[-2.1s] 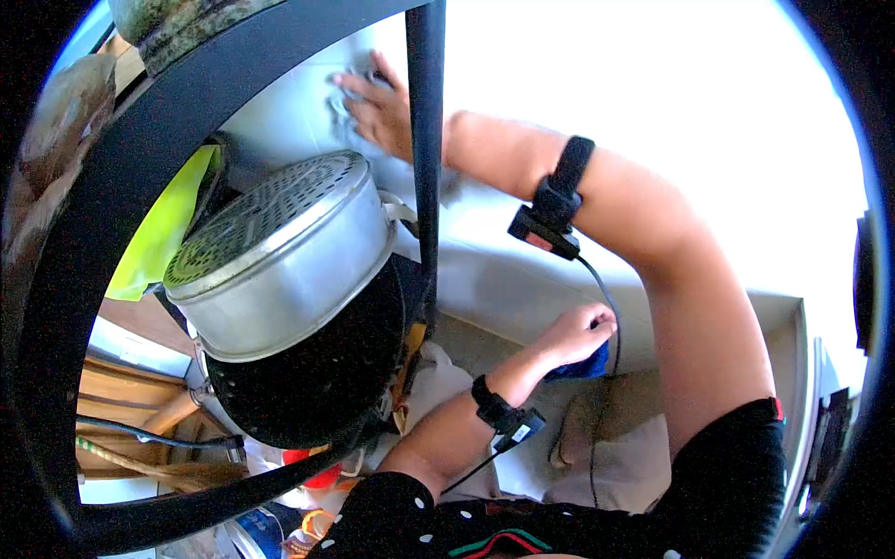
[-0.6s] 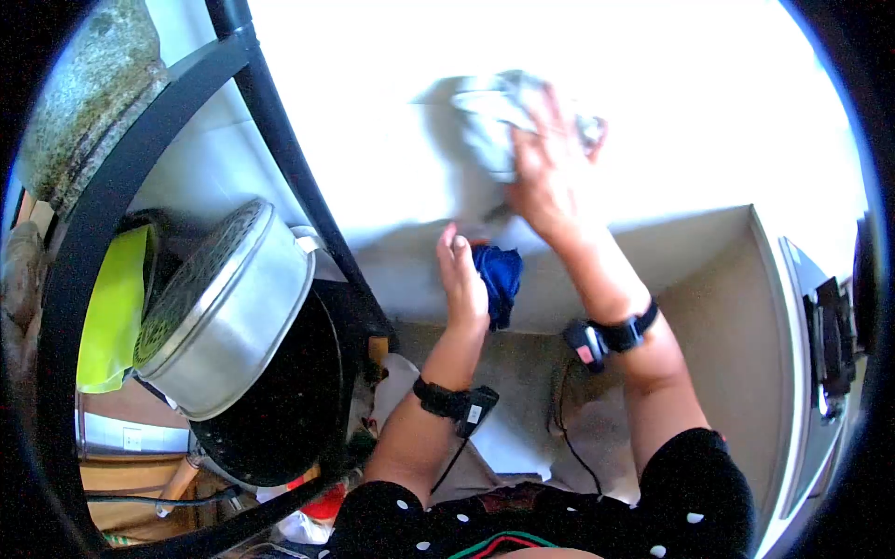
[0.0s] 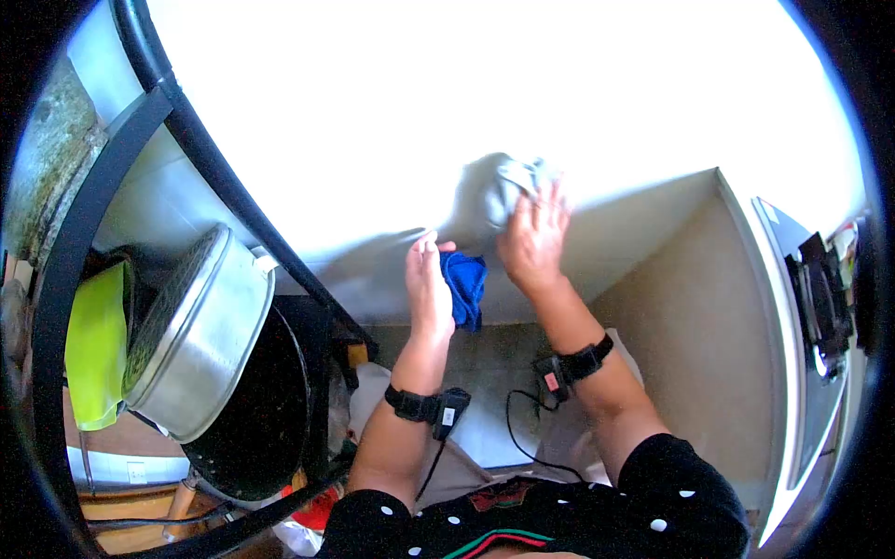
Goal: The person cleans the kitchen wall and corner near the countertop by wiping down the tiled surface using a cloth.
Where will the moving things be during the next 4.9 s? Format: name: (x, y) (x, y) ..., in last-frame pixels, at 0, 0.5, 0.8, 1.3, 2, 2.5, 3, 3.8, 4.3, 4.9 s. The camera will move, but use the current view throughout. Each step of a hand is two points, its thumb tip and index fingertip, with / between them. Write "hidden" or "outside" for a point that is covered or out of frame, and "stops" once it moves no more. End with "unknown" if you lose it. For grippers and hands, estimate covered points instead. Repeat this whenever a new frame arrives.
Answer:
light grey cloth: (520, 189) (367, 147) (566, 204) (495, 259) (369, 209) (348, 170) (444, 171) (562, 215) (311, 224) (460, 236)
dark blue cloth: (464, 288) (458, 291) (476, 309) (520, 325) (521, 304) (576, 304) (557, 311) (548, 319) (524, 337) (513, 347)
left hand: (427, 241)/(435, 234) (429, 246)/(439, 239) (456, 255)/(476, 261) (485, 260)/(501, 249) (376, 224)/(351, 213) (365, 175)/(328, 162) (459, 175)/(461, 169) (549, 235)/(555, 228) (324, 217)/(307, 212) (472, 255)/(453, 220)
right hand: (512, 214)/(519, 187) (406, 182)/(378, 156) (568, 236)/(563, 207) (517, 304)/(526, 251) (540, 298)/(523, 290) (591, 274)/(568, 276) (579, 286)/(553, 281) (553, 299)/(537, 299) (532, 320)/(518, 319) (514, 333)/(504, 332)

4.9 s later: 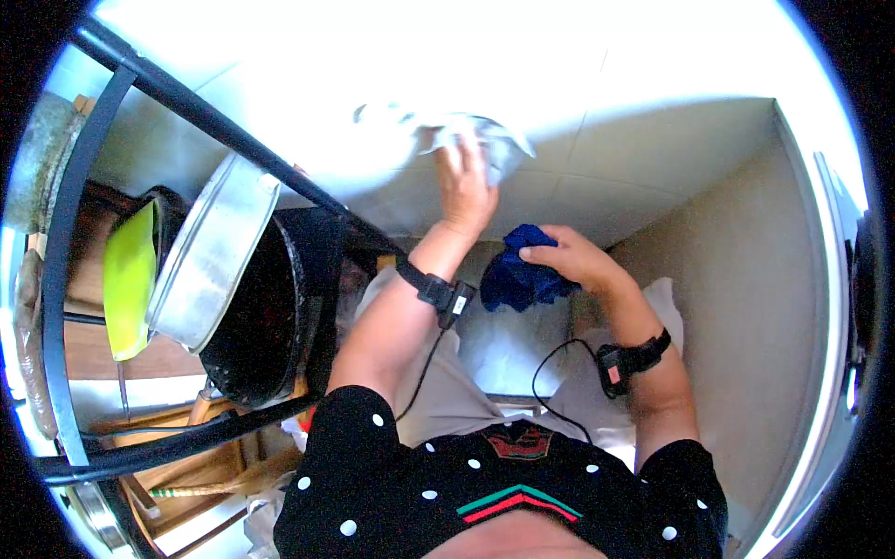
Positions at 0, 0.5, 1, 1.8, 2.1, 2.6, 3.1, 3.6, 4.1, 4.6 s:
light grey cloth: (468, 143) (339, 165) (552, 175) (504, 148) (568, 166) (479, 112) (597, 128) (540, 49) (627, 183) (477, 45)
dark blue cloth: (523, 270) (544, 270) (537, 281) (528, 306) (540, 306) (543, 306) (543, 307) (540, 305) (551, 310) (551, 305)
left hand: (485, 164)/(457, 125) (356, 150)/(352, 155) (533, 198)/(547, 172) (497, 156)/(487, 120) (539, 174)/(561, 158) (503, 118)/(443, 81) (580, 142)/(609, 113) (573, 73)/(503, 20) (601, 193)/(608, 189) (516, 69)/(441, 16)
right hand: (523, 254)/(516, 252) (532, 260)/(524, 257) (533, 275)/(533, 269) (528, 314)/(535, 300) (536, 314)/(542, 299) (546, 317)/(549, 300) (547, 317)/(547, 304) (545, 317)/(546, 304) (563, 316)/(560, 308) (567, 308)/(561, 301)

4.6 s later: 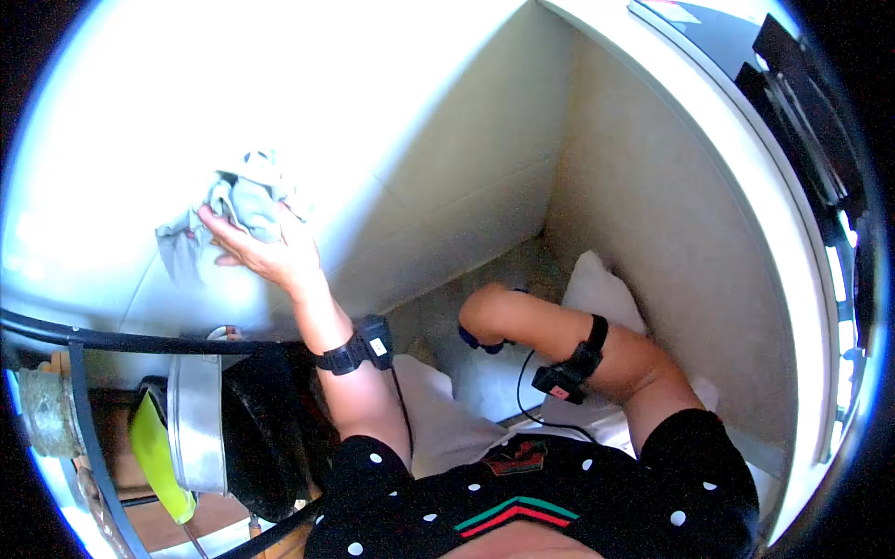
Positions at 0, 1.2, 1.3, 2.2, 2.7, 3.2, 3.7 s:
light grey cloth: (245, 203) (362, 304) (394, 310) (373, 166) (462, 134) (384, 83) (525, 95)
dark blue cloth: (475, 337) (444, 289) (440, 283) (420, 321) (386, 318) (393, 311) (391, 305)
left hand: (287, 193)/(208, 205) (322, 294)/(359, 266) (355, 311)/(383, 285) (356, 310)/(410, 298) (344, 305)/(373, 293) (365, 292)/(385, 284) (371, 296)/(384, 286)
right hand: (489, 333)/(485, 328) (440, 290)/(434, 270) (427, 300)/(413, 280) (419, 161)/(359, 116) (442, 154)/(486, 119) (406, 107)/(399, 43) (502, 107)/(543, 84)

